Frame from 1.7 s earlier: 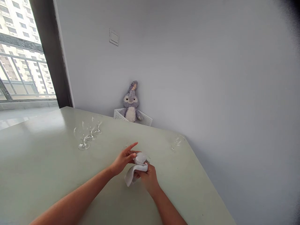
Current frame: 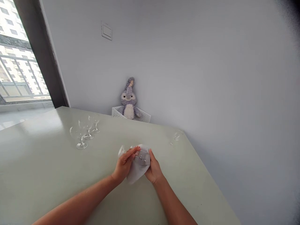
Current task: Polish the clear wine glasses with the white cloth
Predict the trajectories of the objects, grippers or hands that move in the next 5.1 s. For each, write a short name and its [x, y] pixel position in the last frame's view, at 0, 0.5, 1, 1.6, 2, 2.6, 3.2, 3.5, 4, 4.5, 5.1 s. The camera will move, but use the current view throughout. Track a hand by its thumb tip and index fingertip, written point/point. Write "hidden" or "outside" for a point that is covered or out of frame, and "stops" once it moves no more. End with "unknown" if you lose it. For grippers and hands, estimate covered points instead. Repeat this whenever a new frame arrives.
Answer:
white cloth: [140, 165] [160, 148] [147, 153] [138, 158] [138, 160] [134, 173] [131, 181] [131, 181] [131, 181] [131, 181] [128, 174]
clear wine glass: [138, 156] [153, 148] [142, 152] [141, 147] [129, 140] [141, 150] [143, 148] [153, 138] [168, 135] stops
left hand: [133, 155]/[138, 147] [136, 157]/[139, 146] [137, 158]/[137, 158] [133, 155]/[137, 158] [131, 146]/[135, 148] [136, 155]/[138, 155] [135, 156]/[135, 159] [137, 159]/[138, 148] [135, 158]/[137, 151] [134, 154]/[135, 150] [100, 140]/[97, 139]
right hand: [151, 150]/[140, 150] [155, 151]/[159, 146] [150, 153]/[147, 148] [138, 164]/[134, 155] [142, 157]/[140, 150] [132, 161]/[128, 166] [132, 154]/[133, 149] [147, 142]/[148, 140] [165, 136]/[164, 136] [159, 145]/[157, 144] [130, 171]/[128, 171]

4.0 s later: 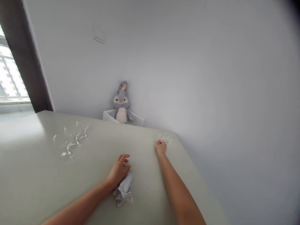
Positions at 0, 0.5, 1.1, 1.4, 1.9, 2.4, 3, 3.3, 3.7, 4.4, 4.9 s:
white cloth: [124, 191] [124, 191] [120, 184] [128, 167] [137, 169] [140, 170] [135, 172] [134, 171] [132, 171] [134, 167] [133, 167]
clear wine glass: [63, 146] [63, 146] [63, 146] [63, 146] [64, 145] [116, 147] [126, 153] [126, 154] [127, 155] [132, 160] [132, 160]
left hand: [129, 165]/[130, 158] [127, 161]/[127, 157] [89, 148]/[85, 147] [64, 154]/[65, 155] [56, 152]/[64, 148] [108, 145]/[107, 145] [124, 149]/[122, 149] [125, 150]/[123, 150] [126, 150]/[125, 150] [132, 154]/[135, 152] [132, 155]/[136, 153]
right hand: [158, 141]/[157, 140] [153, 150]/[151, 148] [123, 180]/[120, 180] [139, 164]/[137, 164] [142, 161]/[142, 163] [143, 163]/[143, 159] [141, 163]/[136, 168] [135, 169]/[134, 164] [133, 171]/[132, 169] stops

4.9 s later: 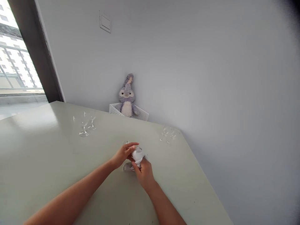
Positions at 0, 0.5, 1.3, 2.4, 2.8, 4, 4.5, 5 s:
white cloth: [136, 158] [139, 164] [137, 157] [146, 148] [149, 152] [130, 163] [122, 177] [122, 177]
clear wine glass: [135, 151] [139, 151] [136, 152] [135, 145] [145, 156] [125, 141] [130, 143] [155, 137]
left hand: [136, 147]/[140, 146] [138, 152]/[141, 145] [133, 146]/[137, 144] [128, 147]/[128, 149] [137, 158]/[140, 153] [130, 144]/[131, 143] [135, 147]/[136, 141] [136, 150]/[136, 146]
right hand: [135, 162]/[135, 161] [143, 154]/[140, 154] [135, 160]/[135, 160] [139, 162]/[141, 148] [153, 148]/[149, 147] [131, 159]/[126, 163] [140, 156]/[136, 151] [151, 141]/[149, 141]

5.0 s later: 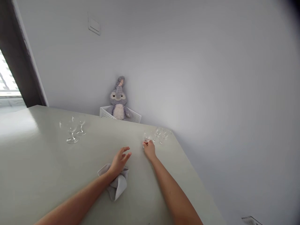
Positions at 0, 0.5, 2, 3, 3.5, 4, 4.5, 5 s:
white cloth: [117, 183] [117, 183] [127, 166] [132, 161] [131, 164] [130, 164] [128, 166] [130, 163]
clear wine glass: [69, 133] [69, 133] [74, 132] [124, 152] [125, 154] [128, 152] stops
left hand: [130, 153]/[130, 149] [129, 152]/[130, 151] [67, 136]/[73, 135] [122, 146]/[124, 146] [125, 148]/[126, 148] [126, 150]/[126, 148] [129, 156]/[132, 148] [128, 152]/[132, 147]
right hand: [144, 143]/[143, 143] [149, 140]/[149, 138] [140, 153]/[141, 158] [132, 159]/[130, 151] [133, 158]/[130, 154] [130, 160]/[132, 161] [137, 153]/[131, 157] [135, 157]/[130, 162]

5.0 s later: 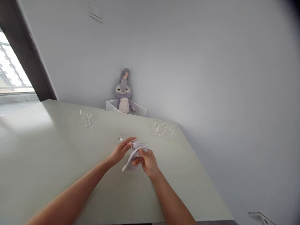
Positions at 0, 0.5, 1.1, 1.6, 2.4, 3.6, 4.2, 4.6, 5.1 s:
white cloth: [135, 154] [133, 153] [134, 154] [134, 152] [143, 153] [145, 141] [138, 148] [133, 155] [135, 151]
clear wine glass: [134, 144] [133, 146] [134, 146] [133, 146] [137, 150] [140, 144] [136, 142] [130, 144] [129, 141]
left hand: [132, 144]/[137, 139] [132, 143]/[136, 141] [132, 144]/[137, 142] [131, 143]/[134, 141] [131, 153]/[131, 155] [136, 150]/[137, 144] [135, 151]/[138, 152] [134, 147]/[133, 143] [135, 148]/[132, 138]
right hand: [140, 149]/[135, 153] [135, 152]/[132, 156] [137, 150]/[134, 153] [132, 154]/[133, 156] [145, 156]/[143, 158] [150, 143]/[143, 139] [140, 147]/[138, 145] [136, 150]/[135, 149] [137, 153]/[137, 151]

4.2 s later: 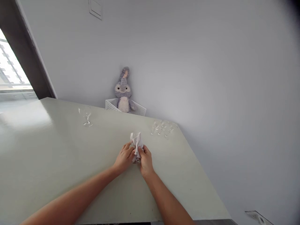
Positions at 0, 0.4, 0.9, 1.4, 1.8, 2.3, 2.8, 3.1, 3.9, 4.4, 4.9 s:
white cloth: [138, 148] [132, 154] [134, 150] [134, 147] [136, 147] [129, 153] [130, 172] stops
clear wine glass: [135, 141] [130, 144] [129, 141] [124, 139] [128, 144] [122, 144] [138, 152] [154, 139] [155, 131] stops
left hand: [134, 151]/[137, 152] [134, 146]/[132, 142] [135, 147]/[131, 137] [131, 143]/[124, 135] [134, 150]/[126, 138] [128, 144]/[116, 136] [137, 156]/[132, 144] [135, 152]/[135, 139] [134, 151]/[136, 144] [134, 151]/[136, 144] [131, 145]/[131, 140]
right hand: [139, 147]/[138, 144] [136, 150]/[134, 148] [136, 152]/[136, 150] [136, 151]/[136, 145] [134, 150]/[134, 147] [127, 155]/[124, 156] [135, 152]/[134, 151] [150, 143]/[149, 144] [151, 138]/[151, 139] [168, 143]/[165, 137] [154, 143]/[152, 143]

